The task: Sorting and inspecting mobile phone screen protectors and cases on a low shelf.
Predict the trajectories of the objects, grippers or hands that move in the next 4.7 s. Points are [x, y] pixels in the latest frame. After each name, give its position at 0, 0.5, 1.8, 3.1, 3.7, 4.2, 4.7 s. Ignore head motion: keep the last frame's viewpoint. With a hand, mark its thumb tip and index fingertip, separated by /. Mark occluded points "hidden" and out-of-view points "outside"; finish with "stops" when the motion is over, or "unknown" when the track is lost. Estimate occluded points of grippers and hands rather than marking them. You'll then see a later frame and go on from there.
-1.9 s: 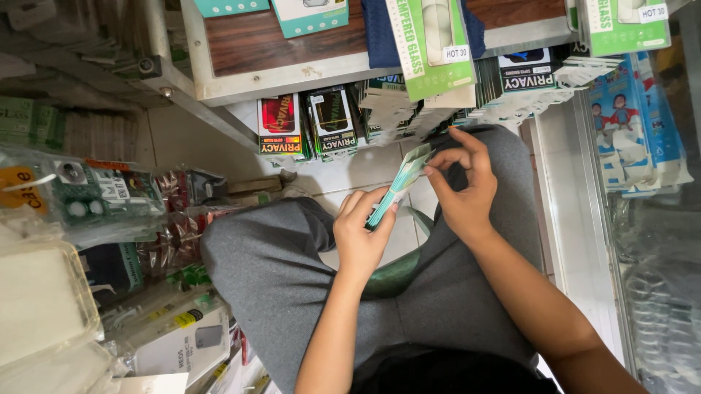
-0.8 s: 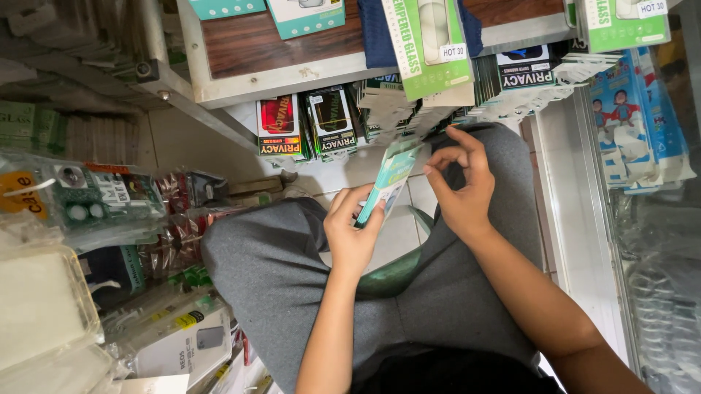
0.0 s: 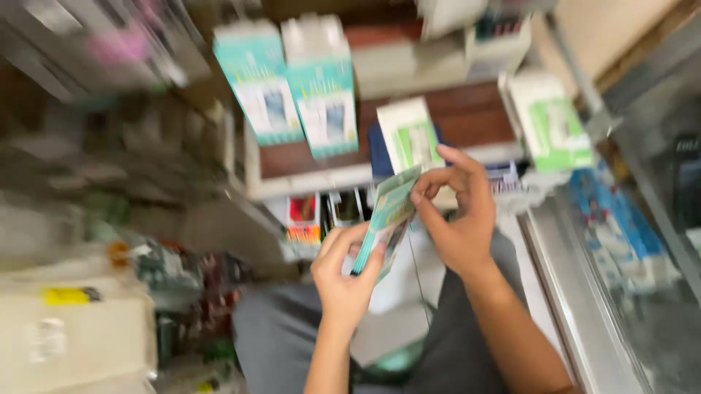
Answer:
stack of teal screen protector packs: [387, 222] [399, 260] [373, 268] [376, 243] [403, 260] [385, 289] [354, 261]
thin rubber band: hidden hidden hidden hidden hidden [383, 271] [356, 260]
left hand: [380, 244]/[370, 226] [388, 271]/[376, 252] [357, 282]/[345, 264] [376, 279]/[358, 263] [411, 307]/[373, 243] [423, 332]/[358, 216] [402, 288]/[303, 222]
right hand: [415, 196]/[444, 149] [422, 220]/[456, 177] [441, 275]/[435, 218] [390, 316]/[470, 162] [391, 304]/[464, 160] [394, 331]/[421, 200] [399, 279]/[406, 269]

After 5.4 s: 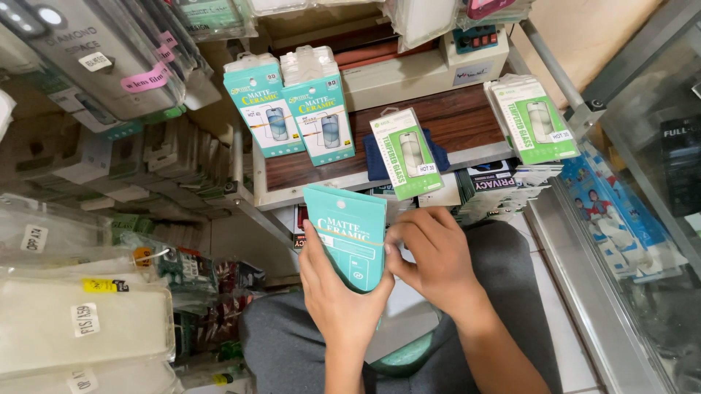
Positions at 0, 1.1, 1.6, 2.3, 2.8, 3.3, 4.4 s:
stack of teal screen protector packs: [350, 246] [394, 246] [363, 249] [363, 245] [385, 247] [403, 251] [454, 280]
thin rubber band: [359, 240] [440, 208] [396, 223] [401, 222] [431, 208] [451, 207] hidden
left hand: [387, 261]/[303, 221] [415, 278]/[357, 213] [393, 271]/[324, 216] [391, 268]/[322, 213] [407, 276]/[342, 211] [420, 287]/[363, 213] [456, 326]/[419, 230]
right hand: [387, 245]/[392, 237] [454, 200]/[460, 193] [411, 225]/[415, 215] [416, 223]/[419, 216] [443, 204]/[449, 199] [461, 201]/[464, 196] [482, 215]/[480, 213]

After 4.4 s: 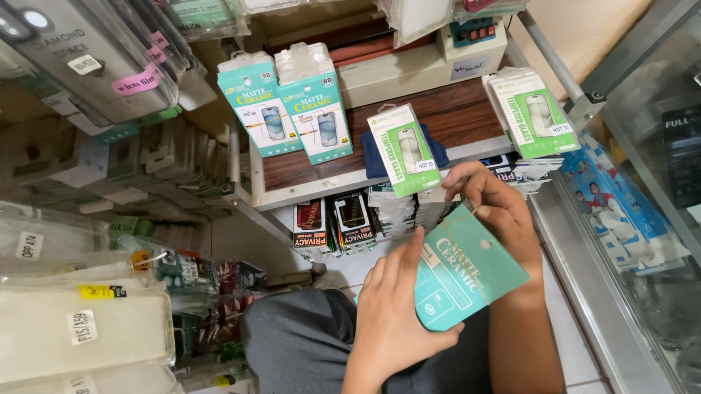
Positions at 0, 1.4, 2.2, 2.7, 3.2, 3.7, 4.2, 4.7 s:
stack of teal screen protector packs: [451, 279] [458, 286] [439, 283] [415, 292] [406, 297] [406, 297] [408, 297] [425, 299]
thin rubber band: hidden hidden hidden [409, 308] [408, 275] [405, 262] [408, 257] [426, 261]
left hand: [454, 325]/[415, 229] [458, 335]/[423, 231] [455, 339]/[400, 225] [421, 359]/[413, 229] [382, 350]/[441, 258] [354, 328]/[447, 255] [354, 327]/[451, 275] [364, 356]/[459, 299]
right hand: [479, 213]/[477, 211] [478, 211]/[475, 213] [441, 218]/[443, 219] [445, 227]/[446, 222] [448, 228]/[448, 225] [449, 232]/[450, 229] [457, 233]/[456, 232] [484, 229]/[484, 224]

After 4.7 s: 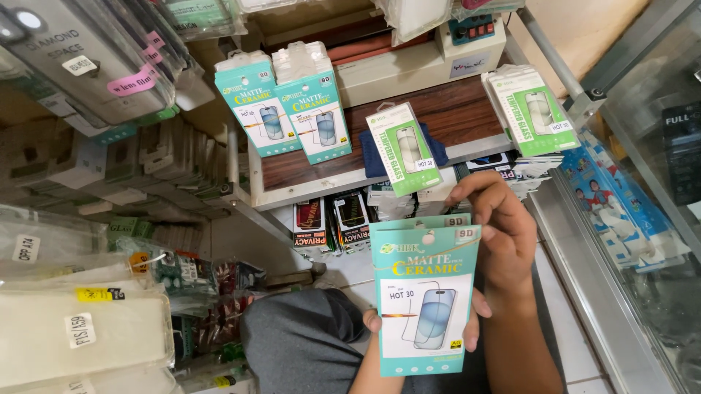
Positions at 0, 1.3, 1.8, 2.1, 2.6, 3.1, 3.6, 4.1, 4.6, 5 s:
stack of teal screen protector packs: [423, 298] [419, 294] [420, 293] [429, 291] [443, 298] [448, 300] [381, 286] [344, 302] [440, 313] [458, 316]
thin rubber band: [423, 260] [421, 235] [423, 231] [438, 217] [442, 208] [443, 205] [429, 218] [391, 237] [422, 220] [402, 224]
left hand: [362, 356]/[456, 297] [369, 314]/[461, 272] [370, 313]/[462, 283] [379, 302]/[470, 267] [413, 326]/[514, 300] [399, 326]/[502, 314] [331, 305]/[434, 293] [293, 331]/[378, 240] [389, 326]/[493, 281] [448, 360]/[558, 314]
right hand: [481, 227]/[480, 223] [454, 223]/[458, 222] [443, 217]/[448, 216] [452, 196]/[454, 197] [453, 191]/[450, 191] [453, 193]/[451, 187] [447, 217]/[448, 215] [413, 237]/[417, 232] [440, 203]/[441, 200] [409, 216]/[405, 209]

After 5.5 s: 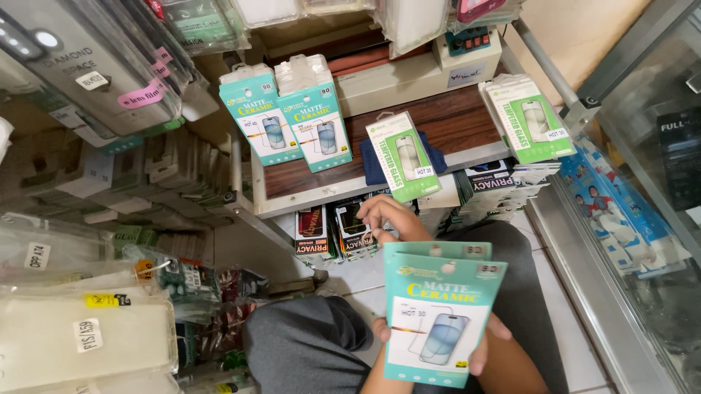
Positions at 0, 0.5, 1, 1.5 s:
stack of teal screen protector packs: [440, 315] [341, 299] [318, 300] [319, 299]
thin rubber band: [369, 235] [391, 221] [409, 218] hidden
left hand: [402, 371]/[511, 321] [295, 340]/[394, 285] [274, 344]/[366, 282] [277, 347]/[371, 286]
right hand: [376, 232]/[380, 231] [404, 223]/[406, 218] [409, 223]/[409, 217] [412, 222]/[412, 215]

